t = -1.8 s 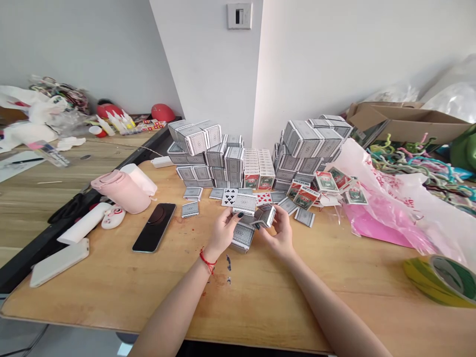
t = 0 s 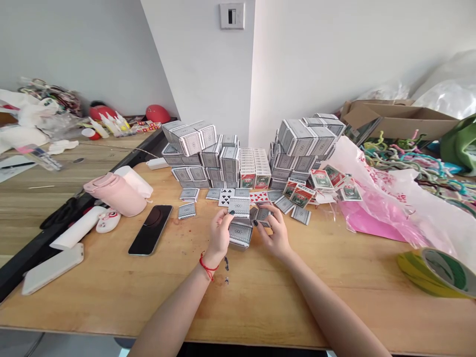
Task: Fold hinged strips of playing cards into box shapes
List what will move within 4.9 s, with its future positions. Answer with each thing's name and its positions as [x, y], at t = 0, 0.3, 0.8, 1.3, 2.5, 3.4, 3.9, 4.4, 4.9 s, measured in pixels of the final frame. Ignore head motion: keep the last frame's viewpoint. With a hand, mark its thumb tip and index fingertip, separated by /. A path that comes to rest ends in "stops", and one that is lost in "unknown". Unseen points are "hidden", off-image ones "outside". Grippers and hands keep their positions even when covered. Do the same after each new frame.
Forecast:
folded playing card box: [245, 218] [245, 218] [245, 218] [244, 217] [242, 217] [243, 202] [245, 212] [240, 215] [238, 213]
left hand: [233, 213]/[232, 221] [233, 211]/[233, 219] [233, 211]/[233, 219] [235, 212]/[237, 216] [233, 211]/[234, 217] [231, 215]/[231, 203] [237, 230]/[246, 214] [235, 213]/[237, 210] [233, 211]/[233, 212]
right hand: [260, 225]/[262, 229] [260, 226]/[259, 228] [260, 226]/[260, 228] [264, 224]/[258, 222] [258, 216]/[250, 222] [251, 224]/[261, 193] [261, 212]/[261, 197] [249, 223]/[252, 204] [249, 222]/[252, 205]

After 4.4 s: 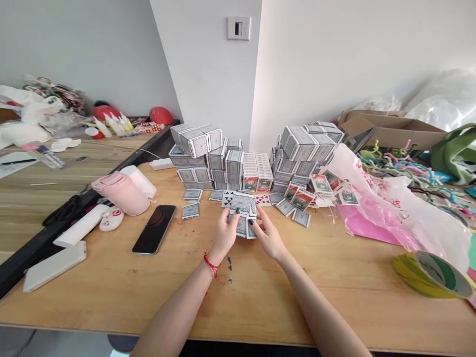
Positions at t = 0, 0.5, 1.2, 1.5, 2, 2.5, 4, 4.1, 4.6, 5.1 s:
left hand: [240, 213]/[241, 210] [238, 211]/[238, 213] [236, 211]/[236, 216] [236, 212]/[237, 214] [236, 212]/[237, 212] [240, 213]/[241, 213] [240, 213]/[244, 208] [240, 212]/[244, 208] [253, 223]/[247, 208] [252, 225]/[248, 206]
right hand: [253, 224]/[256, 205] [252, 223]/[255, 207] [254, 222]/[256, 206] [254, 222]/[255, 206] [254, 222]/[255, 205] [257, 220]/[257, 205] [258, 219]/[258, 205] [258, 219]/[258, 205] [258, 219]/[259, 205] [261, 217]/[267, 204]

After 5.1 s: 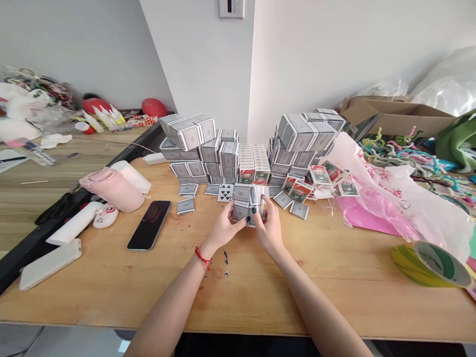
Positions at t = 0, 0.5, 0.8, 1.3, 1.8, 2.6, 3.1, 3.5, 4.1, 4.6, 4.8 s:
folded playing card box: [248, 205] [250, 206] [252, 206] [246, 207] [240, 213] [235, 222] stops
left hand: [247, 220]/[243, 200] [245, 226]/[245, 203] [247, 229]/[247, 204] [243, 215]/[239, 204] [241, 211]/[236, 200] [232, 208]/[234, 194] [235, 209]/[236, 200] [232, 208]/[233, 198] [232, 208]/[233, 199] [237, 211]/[235, 199] [238, 211]/[230, 195]
right hand: [256, 212]/[263, 198] [254, 214]/[264, 199] [259, 213]/[268, 198] [252, 217]/[257, 198] [249, 218]/[255, 200] [245, 231]/[249, 203] [245, 228]/[249, 203] [246, 229]/[248, 203] [244, 227]/[249, 203] [245, 226]/[252, 203] [246, 223]/[256, 207]

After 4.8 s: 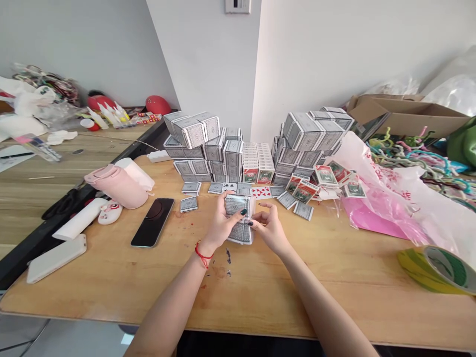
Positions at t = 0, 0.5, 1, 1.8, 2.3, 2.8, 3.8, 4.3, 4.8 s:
folded playing card box: [239, 218] [242, 210] [245, 209] [245, 207] [253, 203] [253, 207] [253, 209] stops
left hand: [242, 210]/[234, 194] [230, 202]/[226, 194] [245, 210]/[230, 197] [240, 208]/[234, 197] [247, 214]/[235, 194] [255, 226]/[258, 205] [254, 234]/[260, 210] [256, 241]/[260, 215] [256, 239]/[260, 215]
right hand: [250, 222]/[260, 207] [260, 211]/[255, 211] [261, 208]/[258, 210] [260, 212]/[254, 209] [266, 211]/[267, 203] [266, 214]/[265, 207] [262, 222]/[263, 211] stops

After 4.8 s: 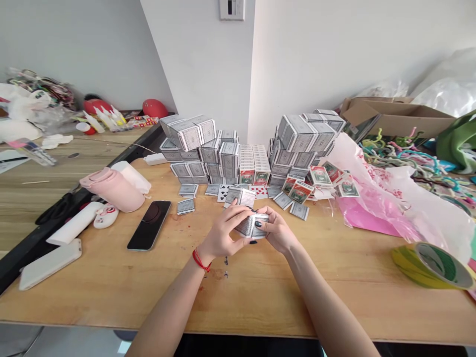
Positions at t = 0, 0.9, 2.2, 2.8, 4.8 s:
left hand: [252, 239]/[256, 216] [254, 241]/[255, 213] [266, 246]/[264, 218] [268, 248]/[265, 219] [262, 240]/[259, 213]
right hand: [258, 225]/[260, 215] [259, 224]/[262, 215] [265, 231]/[259, 215] [267, 231]/[259, 214] [263, 234]/[255, 206]

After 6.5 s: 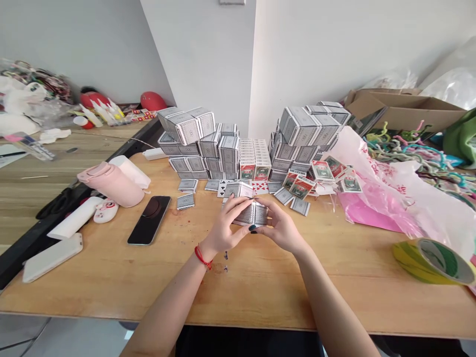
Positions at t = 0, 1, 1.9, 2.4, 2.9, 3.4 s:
folded playing card box: [245, 206] [241, 211] [238, 215] [238, 214] [245, 214] [255, 210]
right hand: [255, 230]/[256, 201] [255, 227]/[258, 202] [247, 230]/[247, 208] [248, 230]/[252, 203] [254, 219]/[256, 206] [257, 220]/[254, 210]

